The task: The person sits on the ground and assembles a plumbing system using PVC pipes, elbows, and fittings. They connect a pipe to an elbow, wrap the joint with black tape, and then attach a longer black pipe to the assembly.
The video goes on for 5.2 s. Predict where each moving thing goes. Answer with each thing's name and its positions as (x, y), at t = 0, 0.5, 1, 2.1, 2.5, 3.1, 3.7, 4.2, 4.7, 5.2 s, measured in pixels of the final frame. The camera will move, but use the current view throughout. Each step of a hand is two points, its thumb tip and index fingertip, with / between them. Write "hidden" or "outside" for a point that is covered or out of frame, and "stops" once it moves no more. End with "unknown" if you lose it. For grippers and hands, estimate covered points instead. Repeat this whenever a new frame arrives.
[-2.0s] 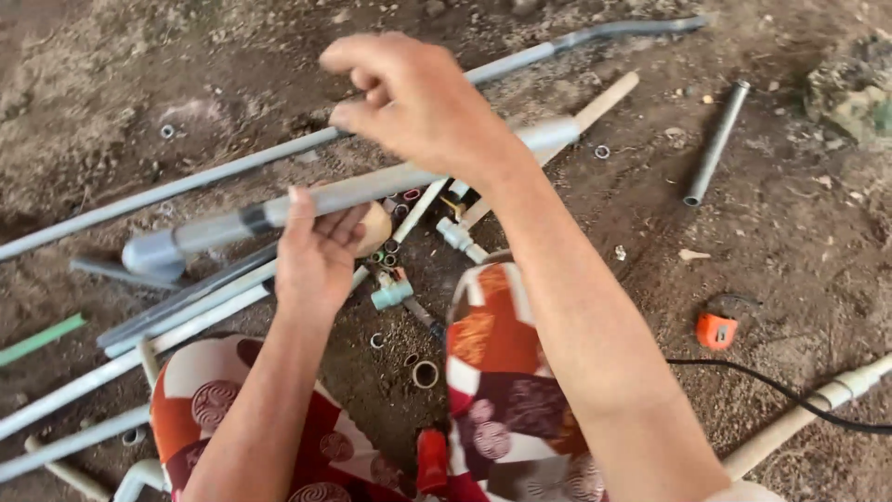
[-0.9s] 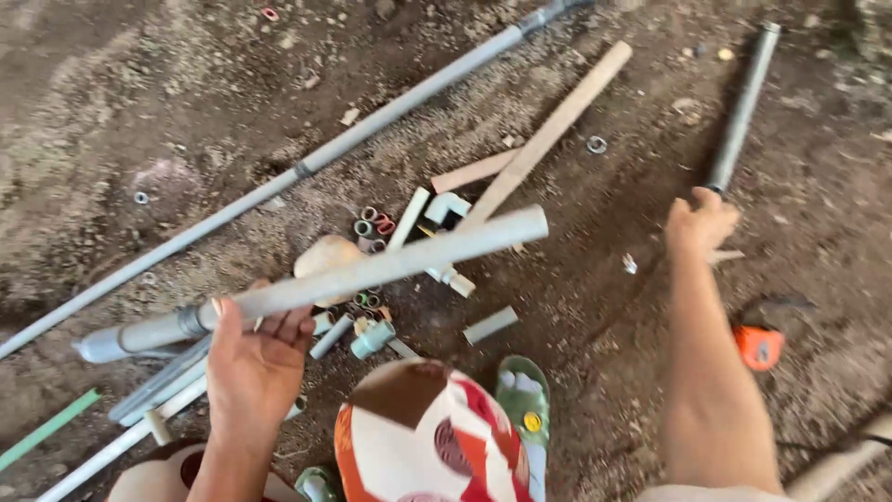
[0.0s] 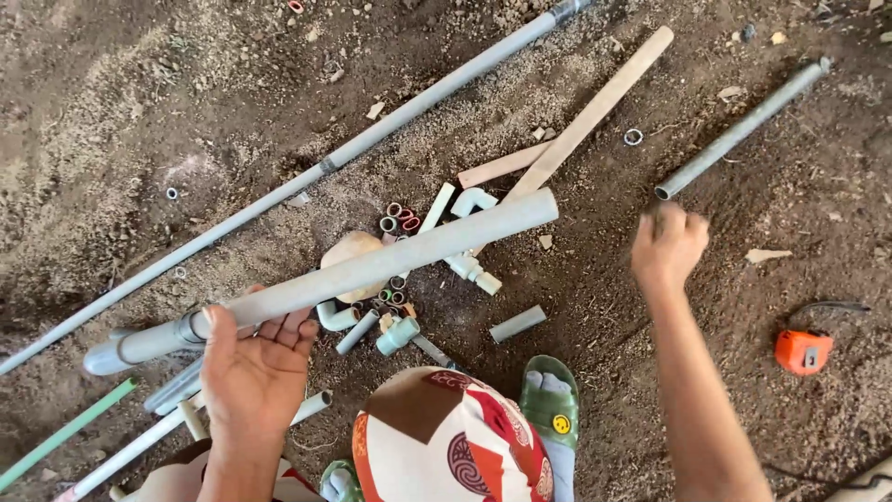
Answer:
gray PVC pipe with elbow: (137, 347) (82, 383) (53, 392) outside (9, 407) (126, 317) (157, 319) (85, 226) (96, 285) (116, 290)
light gray straight pipe with black band: (379, 265) (355, 275) (350, 286) (243, 269) (267, 284) (348, 254) (384, 239) (364, 224) (371, 242) (380, 255)
dark gray-black pipe: (742, 128) (752, 133) (740, 143) (731, 150) outside (68, 240) (138, 301) (69, 344) outside outside
left hand: (213, 307)/(261, 288) (167, 332)/(219, 307) (152, 343)/(211, 316) (80, 343)/(140, 308) (132, 317)/(182, 302) (207, 278)/(273, 258) (270, 267)/(306, 249) (203, 291)/(232, 248) (100, 301)/(161, 268) (125, 295)/(178, 273)
right hand: (643, 219)/(658, 212) (668, 204)/(683, 207) (666, 206)/(674, 208) (720, 192)/(726, 187) (605, 46)/(618, 62) (277, 248)/(263, 225) (301, 294)/(269, 258) (304, 268)/(286, 218) (307, 289)/(283, 246) (312, 299)/(285, 254)

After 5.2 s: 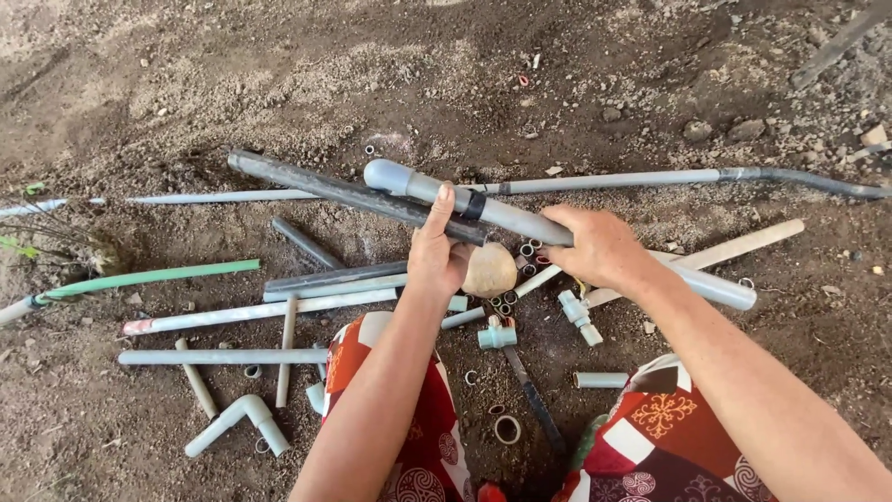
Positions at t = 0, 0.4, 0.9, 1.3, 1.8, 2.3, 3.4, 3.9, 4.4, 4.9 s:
gray PVC pipe with elbow: (418, 185) (455, 188) (469, 191) (587, 65) (874, 114) outside (539, 156) (470, 200) (446, 194) (498, 198)
light gray straight pipe with black band: (613, 251) (634, 292) (685, 292) (619, 252) (666, 217) (703, 208) (606, 235) (596, 288) (726, 292) (646, 297)
dark gray-black pipe: (357, 198) (397, 186) (414, 189) (417, 207) (379, 217) (404, 226) (382, 165) (387, 185) (340, 196) (395, 157)
left hand: (447, 189)/(452, 197) (495, 205)/(492, 207) (511, 219)/(503, 221) (475, 205)/(484, 218) (443, 195)/(457, 217) (467, 203)/(478, 230) (487, 201)/(460, 184) (449, 192)/(449, 193) (396, 180)/(408, 187) (481, 195)/(482, 192)
right hand: (543, 257)/(532, 221) (542, 265)/(516, 208) (553, 254)/(524, 206) (584, 180)/(594, 118) (766, 145)/(794, 132) (832, 174)/(835, 171) (593, 244)/(585, 189) (565, 282)/(550, 237) (632, 276)/(615, 239) (590, 278)/(580, 240)

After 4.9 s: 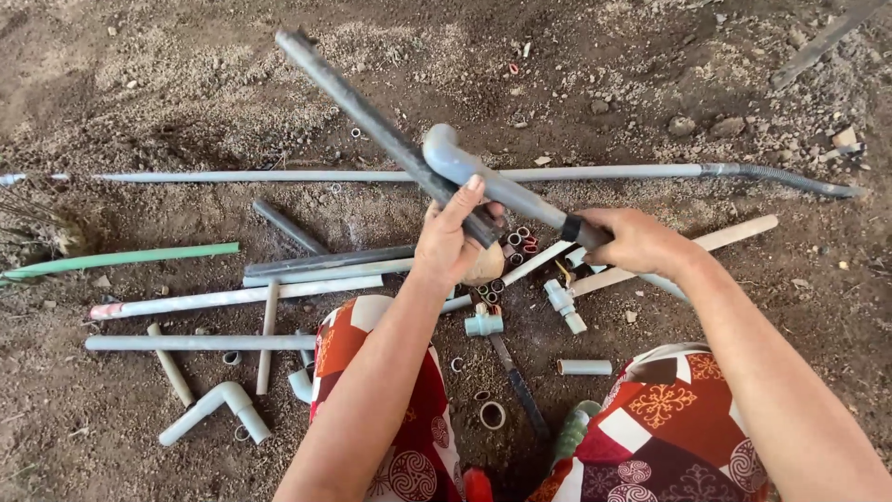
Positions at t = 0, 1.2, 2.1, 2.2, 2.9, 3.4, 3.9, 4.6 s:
gray PVC pipe with elbow: (491, 183) (480, 177) (491, 177) (495, 182) (500, 177) (679, 134) (705, 148) (698, 154)
light gray straight pipe with black band: (652, 276) (588, 269) stops
dark gray-black pipe: (387, 137) (361, 173) (320, 176) (317, 167) (369, 145) (353, 197) (366, 211) (343, 222)
left hand: (475, 178)/(475, 176) (420, 165)/(441, 158) (390, 154)/(405, 163) (399, 156)/(407, 166) (479, 175)/(471, 186) (442, 168)/(452, 190) (448, 175)/(466, 186) (442, 172)/(452, 182)
right hand: (579, 265)/(570, 228) (514, 276)/(518, 236) (561, 230)/(567, 228) (560, 235)/(569, 233) (518, 229)/(527, 209) (647, 132)/(649, 137) (689, 125)/(687, 141) (666, 134)/(665, 147)

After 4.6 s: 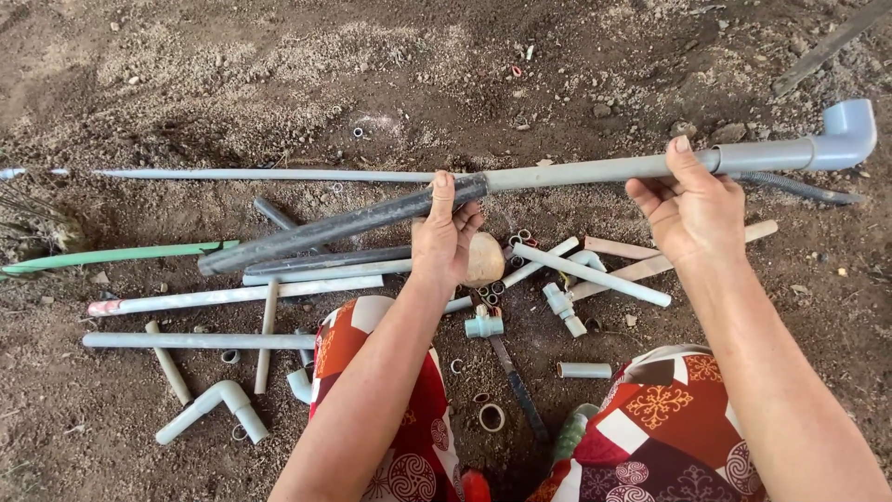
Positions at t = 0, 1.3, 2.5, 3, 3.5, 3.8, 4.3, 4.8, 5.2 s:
gray PVC pipe with elbow: (704, 162) (567, 169) (519, 275) (487, 363) (489, 280) (488, 217) (455, 217) (439, 208) (355, 201)
dark gray-black pipe: (346, 224) (367, 217) (399, 115) (610, 205) (627, 263) (676, 298) (661, 295) (644, 275) (558, 178)
left hand: (446, 176)/(455, 186) (459, 177)/(474, 190) (497, 194)/(488, 192) (569, 304)/(557, 303) (548, 259)/(567, 291) (564, 271)/(554, 260) (482, 193)/(500, 209) (496, 191)/(484, 214) (399, 165)/(420, 180)
right hand: (672, 142)/(671, 155) (562, 195)/(597, 162) (529, 283)/(531, 248) (573, 277)/(555, 272) (592, 294)/(573, 276) (570, 279)/(562, 247) (553, 276)/(542, 244) (534, 264)/(534, 239) (754, 156)/(745, 159)

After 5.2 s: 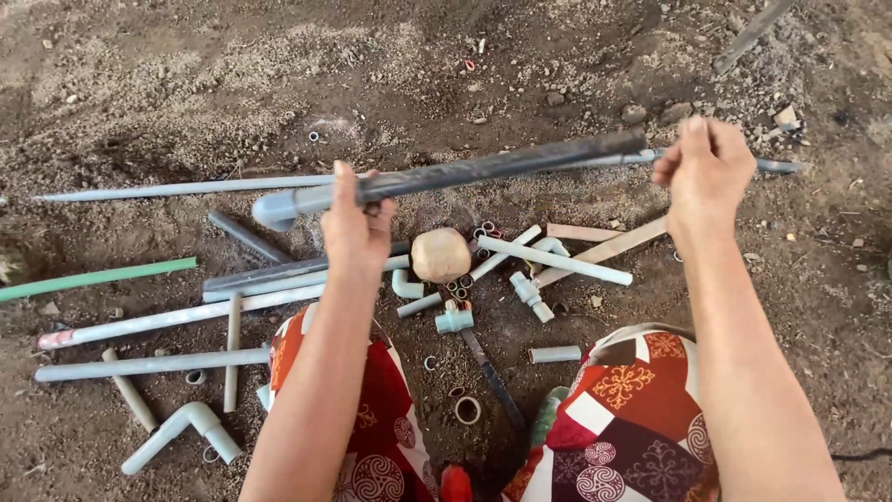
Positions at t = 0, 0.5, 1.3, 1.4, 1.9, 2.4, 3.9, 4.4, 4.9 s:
gray PVC pipe with elbow: (300, 204) (300, 198) (302, 195) (295, 200) (282, 200) (282, 200) (231, 203) (233, 196) (206, 210)
dark gray-black pipe: (502, 165) (506, 163) (503, 180) (495, 174) (490, 152) (487, 151) (442, 159) (444, 167) (405, 171)
black tape strip: hidden hidden hidden hidden hidden hidden (676, 153) (692, 153) (750, 179)
left hand: (342, 164)/(366, 177) (334, 162)/(355, 174) (336, 167)/(358, 181) (327, 169)/(351, 181) (306, 162)/(334, 175) (303, 167)/(326, 173) (261, 165)/(291, 174) (261, 160)/(291, 176) (234, 170)/(264, 183)
right hand: (682, 129)/(673, 133) (626, 169)/(630, 148) (536, 207)/(537, 163) (534, 183)/(541, 162) (618, 136)/(613, 149) (616, 143)/(615, 151) (724, 169)/(717, 167) (748, 166)/(734, 164) (796, 188)/(788, 185)

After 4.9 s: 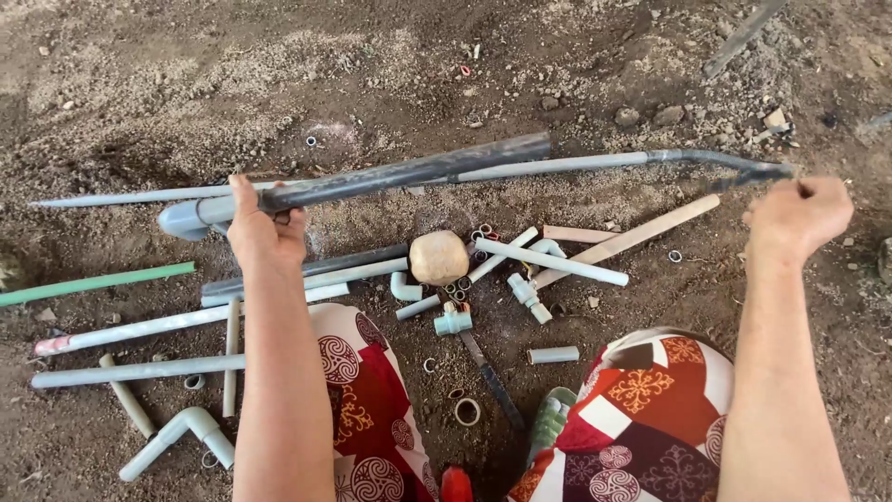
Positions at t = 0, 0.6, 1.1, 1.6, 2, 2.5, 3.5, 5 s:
gray PVC pipe with elbow: (209, 212) (401, 187) (404, 202) (431, 183) (429, 211) (428, 212) (435, 212) (436, 223)
dark gray-black pipe: (407, 173) (548, 266) (582, 270) (528, 244) (605, 281) (607, 282) (607, 282) (616, 283)
black tape strip: (746, 179) (547, 196) (482, 207) (502, 192) (497, 209) (491, 209) (496, 210) (491, 220)
left hand: (237, 172)/(266, 186) (451, 192)/(456, 202) (463, 207)/(460, 215) (488, 236)/(473, 215) (488, 233)/(483, 216) (484, 234)/(481, 213) (496, 224)/(489, 201) (474, 222)/(481, 218)
right hand: (791, 187)/(783, 184) (558, 191)/(554, 191) (490, 213)/(489, 214) (511, 198)/(503, 200) (508, 212)/(498, 211) (506, 212)/(498, 214) (502, 211)/(497, 223) (504, 218)/(500, 230)

